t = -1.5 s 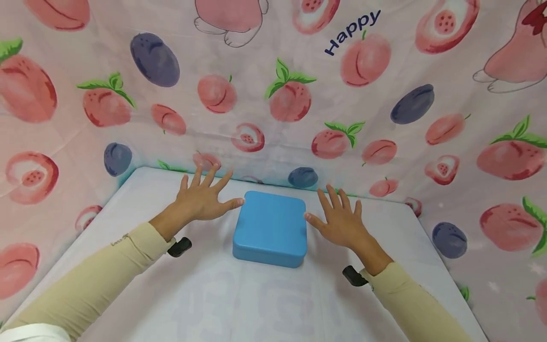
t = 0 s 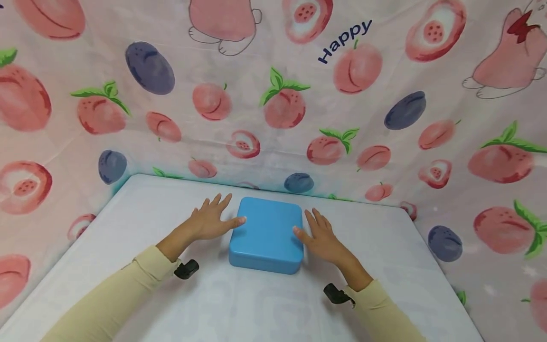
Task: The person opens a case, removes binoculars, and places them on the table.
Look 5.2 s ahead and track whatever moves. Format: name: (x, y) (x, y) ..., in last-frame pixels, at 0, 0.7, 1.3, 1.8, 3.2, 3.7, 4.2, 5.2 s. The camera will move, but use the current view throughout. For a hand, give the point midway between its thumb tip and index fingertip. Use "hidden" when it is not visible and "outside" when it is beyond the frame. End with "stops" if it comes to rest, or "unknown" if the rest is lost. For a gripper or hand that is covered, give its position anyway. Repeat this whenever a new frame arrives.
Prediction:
left hand: (239, 206) (242, 213) (240, 223) (241, 224) (242, 226) (242, 223) (241, 221) (241, 213)
right hand: (302, 219) (298, 223) (299, 226) (299, 231) (297, 229) (297, 222) (297, 219) (297, 216)

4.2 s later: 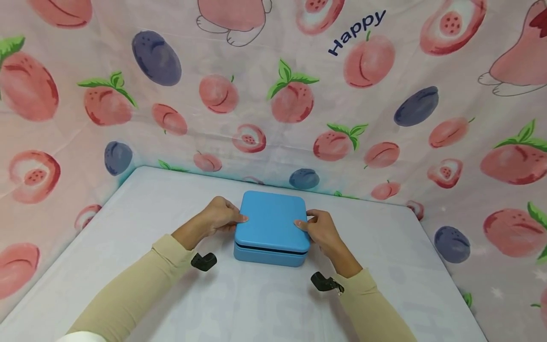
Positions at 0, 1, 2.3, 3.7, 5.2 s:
blue square case lid: (273, 220) (273, 216) (269, 213) (255, 214) (218, 209)
left hand: (246, 216) (246, 208) (242, 202) (226, 203) (188, 197)
right hand: (302, 216) (302, 213) (300, 210) (291, 210) (259, 205)

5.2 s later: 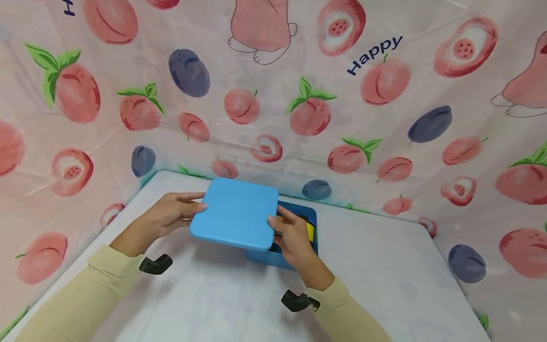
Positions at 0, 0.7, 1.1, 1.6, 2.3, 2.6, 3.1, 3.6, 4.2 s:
blue square case lid: (236, 213) (221, 207) (213, 204) (202, 202) (194, 205) (192, 207) (189, 210) (187, 212) (186, 216)
left hand: (208, 200) (193, 195) (186, 192) (174, 192) (168, 194) (166, 197) (163, 200) (162, 201) (165, 206)
right hand: (274, 211) (259, 204) (251, 202) (241, 201) (233, 203) (230, 205) (225, 207) (224, 210) (221, 214)

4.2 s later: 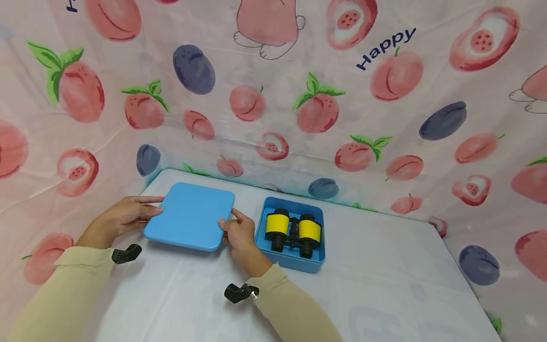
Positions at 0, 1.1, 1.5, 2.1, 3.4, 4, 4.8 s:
left hand: (171, 205) (172, 206) (172, 209) (161, 203) (233, 197) (261, 204) (264, 205)
right hand: (227, 213) (231, 217) (229, 220) (228, 211) (272, 200) (297, 205) (312, 214)

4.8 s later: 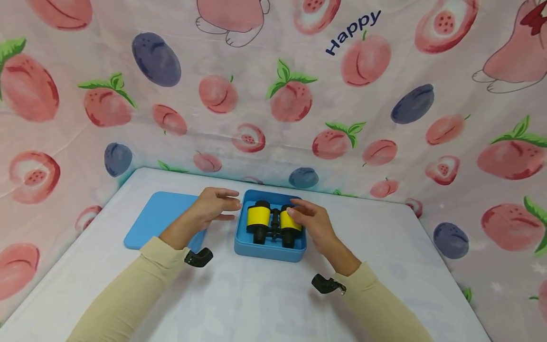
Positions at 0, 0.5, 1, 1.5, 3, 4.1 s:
yellow and black binoculars: (274, 222) (274, 222) (274, 222) (273, 221) (272, 220) (278, 212)
left hand: (242, 199) (244, 209) stops
right hand: (292, 205) (281, 211) (274, 219) (271, 226) (269, 223) (275, 214)

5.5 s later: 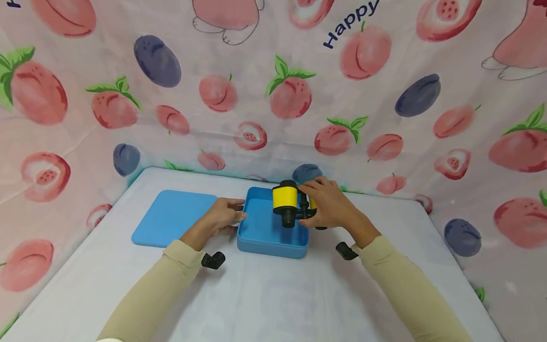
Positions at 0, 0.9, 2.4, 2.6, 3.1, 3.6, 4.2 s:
yellow and black binoculars: (303, 203) (311, 207) (331, 209) (334, 208) (340, 208) (343, 208) (341, 213)
right hand: (299, 205) (308, 207) (329, 209) (332, 209) (337, 209) (341, 209) (338, 214)

